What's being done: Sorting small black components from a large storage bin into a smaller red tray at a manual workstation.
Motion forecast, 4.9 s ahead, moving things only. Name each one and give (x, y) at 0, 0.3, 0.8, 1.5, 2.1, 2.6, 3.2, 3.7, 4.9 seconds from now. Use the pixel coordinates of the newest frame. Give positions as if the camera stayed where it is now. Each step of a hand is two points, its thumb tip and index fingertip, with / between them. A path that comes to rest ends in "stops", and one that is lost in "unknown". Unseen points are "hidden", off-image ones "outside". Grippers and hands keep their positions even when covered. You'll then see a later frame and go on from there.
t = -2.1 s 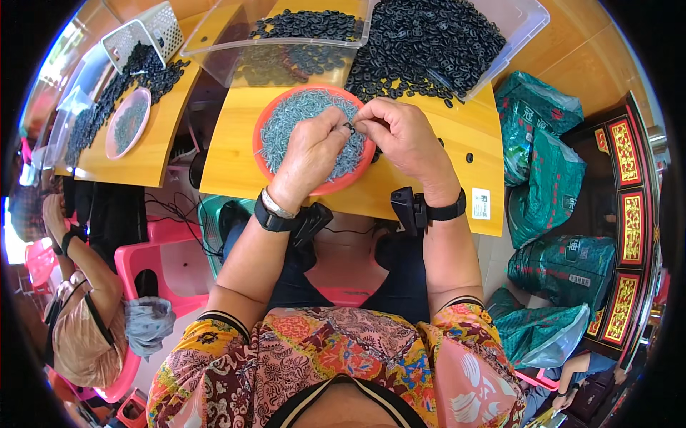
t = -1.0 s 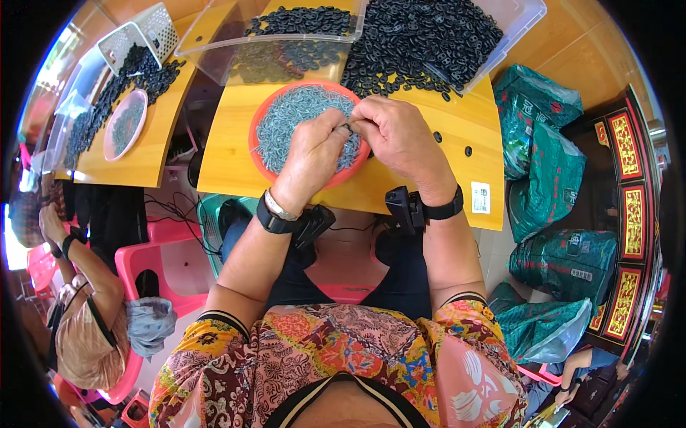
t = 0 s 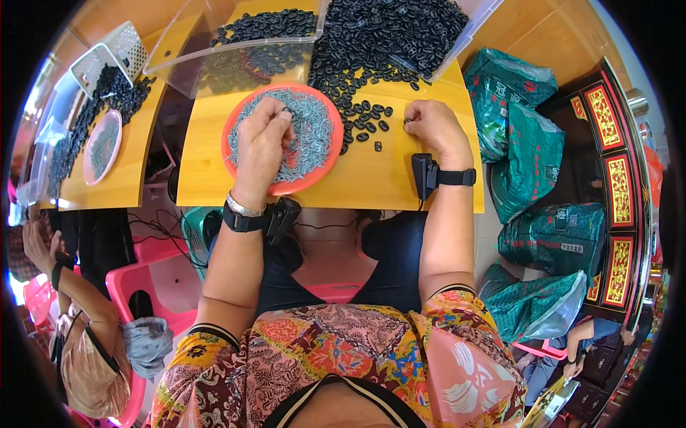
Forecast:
small black plastic insert: (285, 110) (285, 110) (289, 112) (291, 112) (293, 113) (294, 114) (298, 113) (300, 113) hidden
black oval plastic shell: (407, 122) (386, 103) (353, 99) (333, 97) (327, 103) (334, 100) (329, 101) (303, 114) (316, 109)
right hand: (410, 126)/(414, 120) (386, 115)/(385, 106) (359, 97)/(351, 90) (338, 106)/(333, 89) (331, 110)/(332, 96) (350, 102)/(343, 93) (342, 101)/(333, 90) (317, 111)/(310, 104) (328, 111)/(322, 105)

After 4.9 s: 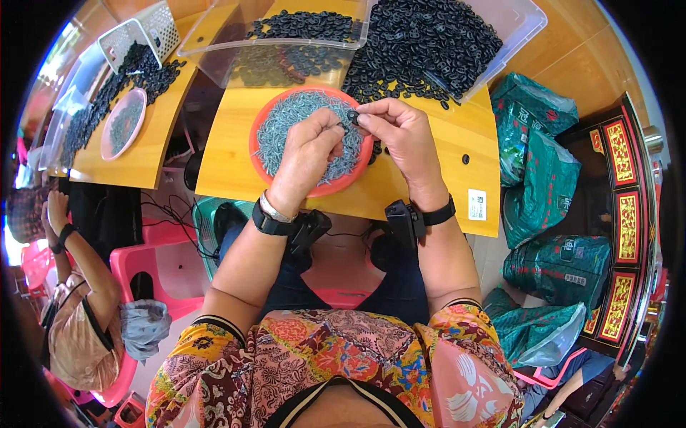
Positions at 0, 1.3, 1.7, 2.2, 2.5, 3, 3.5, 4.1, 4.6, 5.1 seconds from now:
black oval plastic shell: (354, 117) (340, 120) (352, 121) (351, 126) (355, 128) (368, 97) hidden hidden hidden hidden
right hand: (362, 119)/(357, 112) (338, 136)/(340, 117) (356, 136)/(352, 116) (356, 139)/(348, 120) (359, 139)/(352, 122) (370, 97)/(365, 80) (403, 62)/(400, 57) (387, 114)/(383, 105) (411, 107)/(410, 103) (395, 103)/(402, 100)

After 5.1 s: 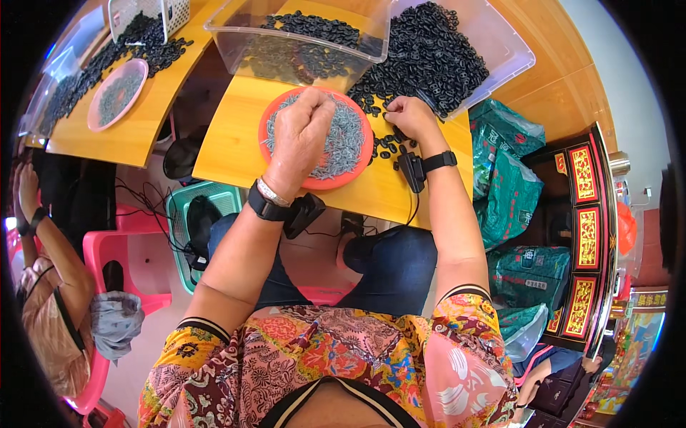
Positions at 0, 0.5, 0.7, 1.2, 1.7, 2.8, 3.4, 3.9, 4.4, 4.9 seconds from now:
small black plastic insert: hidden hidden hidden (391, 114) (349, 115) (341, 115) (340, 120) (336, 116) (310, 101) (310, 102)
left hand: (328, 106)/(327, 112) (329, 106)/(327, 112) (329, 106)/(327, 113) (335, 111)/(332, 117) (345, 120)/(346, 130) (332, 113)/(336, 126) (330, 113)/(339, 122) (333, 119)/(335, 127) (305, 103)/(310, 109) (305, 102)/(310, 108)
right hand: (385, 115)/(391, 112) (376, 115)/(383, 111) (379, 117)/(384, 115) (394, 113)/(398, 116) (355, 122)/(354, 120) (347, 120)/(343, 114) (346, 125)/(342, 116) (344, 121)/(344, 121) (323, 164)/(322, 158) (326, 141)/(327, 138)

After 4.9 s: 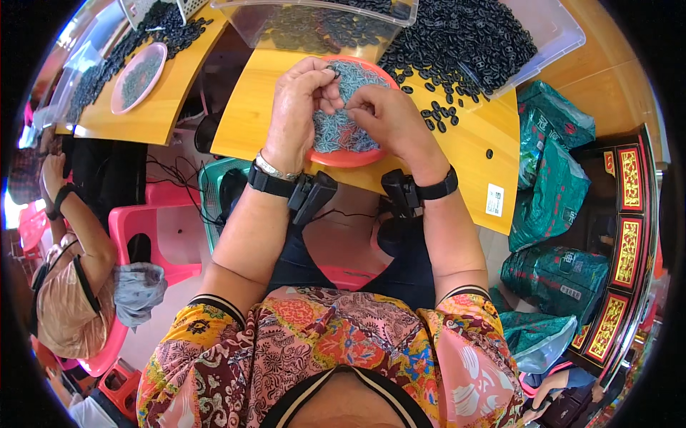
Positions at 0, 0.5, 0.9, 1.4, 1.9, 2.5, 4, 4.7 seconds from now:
small black plastic insert: (333, 71) (334, 71) (331, 69) (332, 69) (335, 69) (351, 84) (364, 93) (364, 93)
left hand: (327, 71)/(333, 77) (329, 71)/(335, 79) (326, 70)/(332, 78) (326, 70)/(334, 76) (328, 70)/(336, 78) (345, 83)/(350, 91) (362, 97)/(363, 108) (361, 97)/(363, 106)
right hand: (355, 113)/(358, 111) (359, 104)/(363, 104) (348, 137)/(348, 129) (351, 125)/(353, 121) (351, 118)/(355, 113) (372, 84)/(367, 89) (378, 87)/(378, 92) (378, 86)/(378, 89)

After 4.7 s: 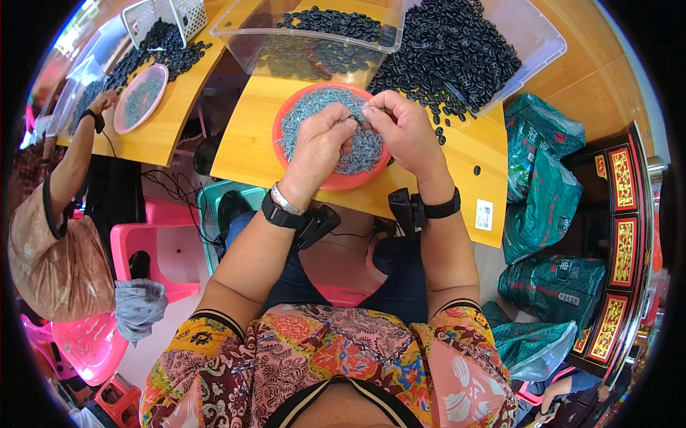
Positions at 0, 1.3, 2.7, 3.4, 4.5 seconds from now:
black oval plastic shell: hidden hidden (438, 122) (412, 116) (367, 127)
small metal spring: (362, 110) (349, 116) hidden hidden hidden
right hand: (366, 112)/(366, 115) (355, 115)/(357, 118) (444, 121)/(439, 116) (410, 124)/(410, 107) (374, 122)/(369, 127)

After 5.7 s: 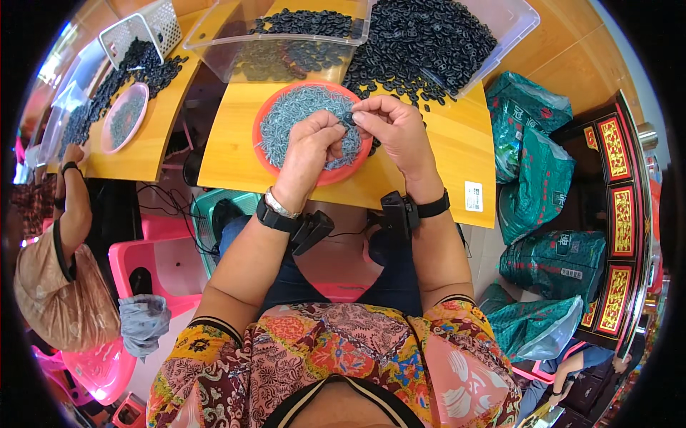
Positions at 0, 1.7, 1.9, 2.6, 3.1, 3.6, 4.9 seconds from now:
small black plastic insert: (401, 152) (401, 152) (401, 152) (401, 152) (401, 152) (401, 152) (329, 110)
left hand: (339, 127)/(339, 136) (344, 135)/(341, 123) (342, 134)/(340, 123) (345, 130)/(344, 131) (332, 118)/(329, 121) (334, 119)/(329, 124) (328, 119)/(330, 128)
right hand: (358, 116)/(354, 110) (354, 138)/(343, 117) (354, 136)/(342, 118) (354, 131)/(346, 121) outside (410, 149)/(414, 143) (336, 111)/(332, 109)

